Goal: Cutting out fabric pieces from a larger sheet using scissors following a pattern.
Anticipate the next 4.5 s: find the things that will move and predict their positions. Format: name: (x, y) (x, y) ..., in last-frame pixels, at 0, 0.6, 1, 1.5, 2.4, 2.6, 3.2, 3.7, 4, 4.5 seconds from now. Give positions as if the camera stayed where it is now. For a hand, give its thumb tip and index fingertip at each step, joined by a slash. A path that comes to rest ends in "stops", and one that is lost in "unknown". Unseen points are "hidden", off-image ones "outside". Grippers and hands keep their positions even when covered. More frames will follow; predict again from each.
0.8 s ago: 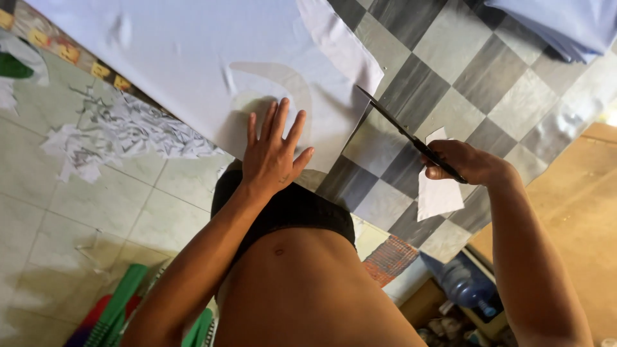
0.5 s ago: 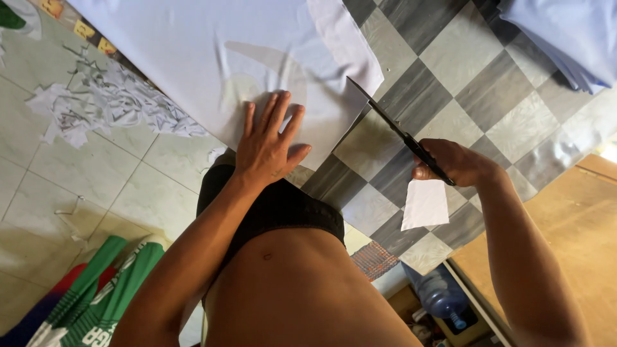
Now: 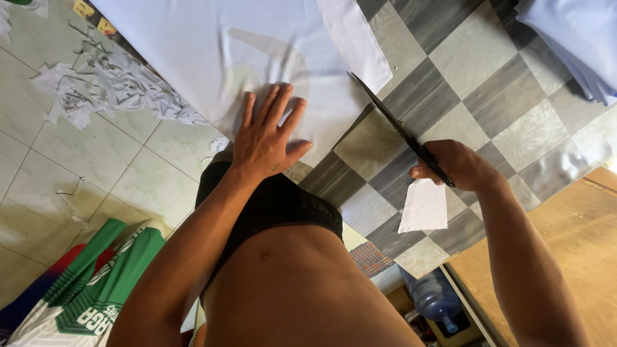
large black scissors: (404, 133) (395, 126) (385, 118) (374, 109) (359, 102) (357, 101) (342, 92) (332, 86) (321, 78) (306, 68)
left hand: (312, 140)/(304, 100) (313, 142)/(304, 101) (313, 141)/(303, 100) (313, 141)/(303, 101) (312, 142)/(302, 101) (313, 142)/(301, 101) (312, 142)/(300, 102) (313, 144)/(299, 103) (310, 146)/(299, 104) (277, 150)/(276, 108)
right hand: (406, 172)/(422, 173) (393, 167)/(412, 167) (380, 160)/(400, 160) (370, 153)/(390, 155) (350, 139)/(372, 148) (347, 136)/(369, 148) (326, 123)/(350, 140) (313, 115)/(336, 135) (301, 108)/(325, 132) (282, 91)/(303, 120)

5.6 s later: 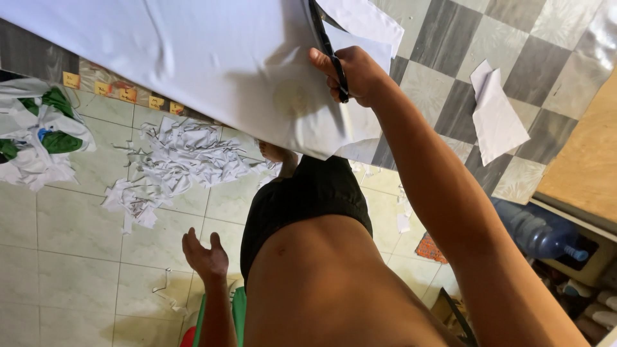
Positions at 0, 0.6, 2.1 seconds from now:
large black scissors: (322, 35) (321, 21) (485, 170)
left hand: (214, 234)/(191, 229) (218, 232)/(195, 227) (188, 186)/(169, 179)
right hand: (309, 52)/(334, 77) (306, 39)/(331, 61) (461, 173)/(467, 196)

